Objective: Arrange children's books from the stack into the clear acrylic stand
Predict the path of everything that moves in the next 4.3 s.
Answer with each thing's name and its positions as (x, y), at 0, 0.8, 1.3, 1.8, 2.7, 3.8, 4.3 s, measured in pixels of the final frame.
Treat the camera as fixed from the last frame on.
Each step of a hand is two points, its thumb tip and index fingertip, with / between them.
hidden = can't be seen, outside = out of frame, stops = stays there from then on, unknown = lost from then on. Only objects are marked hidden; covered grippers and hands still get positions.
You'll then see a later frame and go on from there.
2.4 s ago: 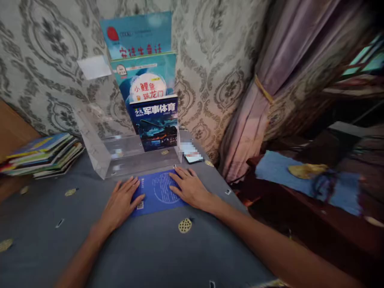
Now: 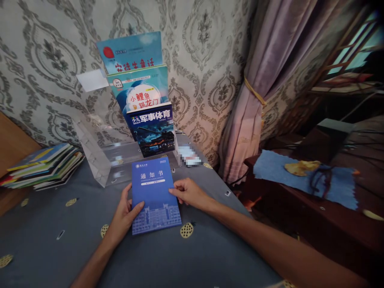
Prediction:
dark blue notice booklet: (154, 194) (162, 201) stops
left hand: (145, 199)/(136, 182) (150, 195)/(148, 185) (149, 193)/(148, 182) (150, 192)/(148, 182) (145, 202)/(149, 191) (173, 209)/(182, 202) (160, 234)/(180, 231)
right hand: (167, 190)/(176, 198) (175, 195)/(181, 200) (149, 192)/(143, 185) (166, 183)/(162, 175) (166, 183)/(162, 177) (169, 176)/(163, 171) (164, 182)/(162, 173)

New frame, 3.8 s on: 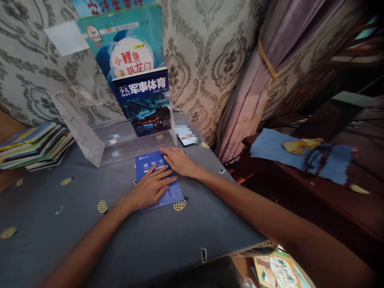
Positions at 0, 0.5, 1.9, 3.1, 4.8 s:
dark blue notice booklet: (157, 179) (157, 179) (154, 180) (150, 164) (147, 112)
left hand: (168, 186)/(177, 179) (155, 208)/(174, 205) (140, 162)/(134, 153) (127, 158)/(132, 154) (120, 113)/(128, 110)
right hand: (164, 156)/(159, 151) (160, 162)/(158, 153) (154, 188)/(152, 175) (175, 154)/(167, 149) (167, 101)/(159, 97)

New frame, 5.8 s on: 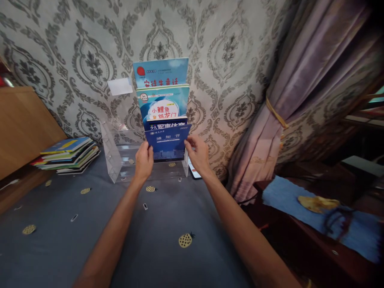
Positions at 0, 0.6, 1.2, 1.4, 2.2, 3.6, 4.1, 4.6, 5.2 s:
left hand: (151, 147)/(154, 149) (150, 149)/(151, 148) (150, 149)/(151, 148) (151, 149)/(150, 147) (154, 150)/(148, 136) (154, 150)/(148, 131) (153, 150)/(148, 132) stops

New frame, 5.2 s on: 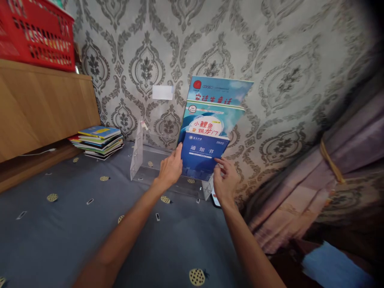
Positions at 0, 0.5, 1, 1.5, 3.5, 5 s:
light blue book with yellow scroll picture: (100, 131) (100, 131) (100, 131) (100, 131) (101, 130) (89, 156)
left hand: (179, 160)/(180, 144) (180, 160)/(180, 144) (166, 152)/(173, 150) (165, 156)/(174, 155) (99, 139)/(99, 137) (90, 176)/(92, 162)
right hand: (218, 165)/(212, 159) (218, 165)/(213, 160) (225, 171)/(220, 169) (226, 174)/(218, 173) (147, 234)/(139, 230) (144, 232)/(136, 233)

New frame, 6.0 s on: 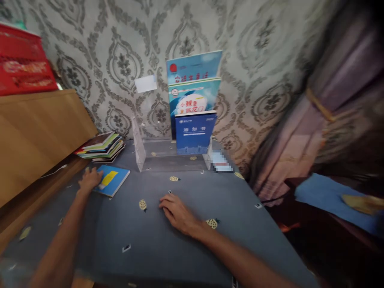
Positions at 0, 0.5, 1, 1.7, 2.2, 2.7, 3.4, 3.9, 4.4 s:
light blue book with yellow scroll picture: (109, 179) (110, 180) (114, 184) (128, 190) (145, 193) (164, 195) (192, 195) stops
left hand: (101, 169)/(97, 170) (102, 175)/(100, 169) (107, 173)/(101, 174) (120, 182)/(113, 188) (131, 182)/(126, 184) (149, 184)/(143, 185) (172, 181)/(168, 181) (168, 181)/(167, 178) (168, 182)/(168, 178)
right hand: (164, 208)/(158, 209) (164, 209)/(159, 209) (164, 210)/(159, 209) (164, 206)/(160, 204) (165, 206)/(161, 205) (164, 210)/(160, 209) (167, 204)/(164, 202) (178, 197)/(176, 187) (199, 185)/(196, 175)

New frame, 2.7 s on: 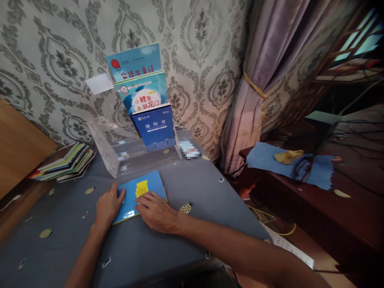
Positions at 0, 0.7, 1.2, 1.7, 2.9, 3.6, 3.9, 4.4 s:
light blue book with yellow scroll picture: (139, 196) (166, 188) (166, 187) (167, 188) (177, 194) (180, 195) stops
left hand: (124, 189)/(119, 192) (147, 180)/(144, 181) (144, 181)/(143, 178) (144, 181)/(144, 178) (154, 194)/(156, 181) (158, 182)/(162, 179) (159, 185)/(163, 179) (159, 189)/(163, 177)
right hand: (140, 212)/(137, 211) (143, 205)/(140, 204) (154, 194)/(152, 185) (172, 177)/(169, 168) (192, 197)/(197, 186) (196, 195)/(196, 188) (161, 189)/(158, 177) (172, 177)/(167, 171)

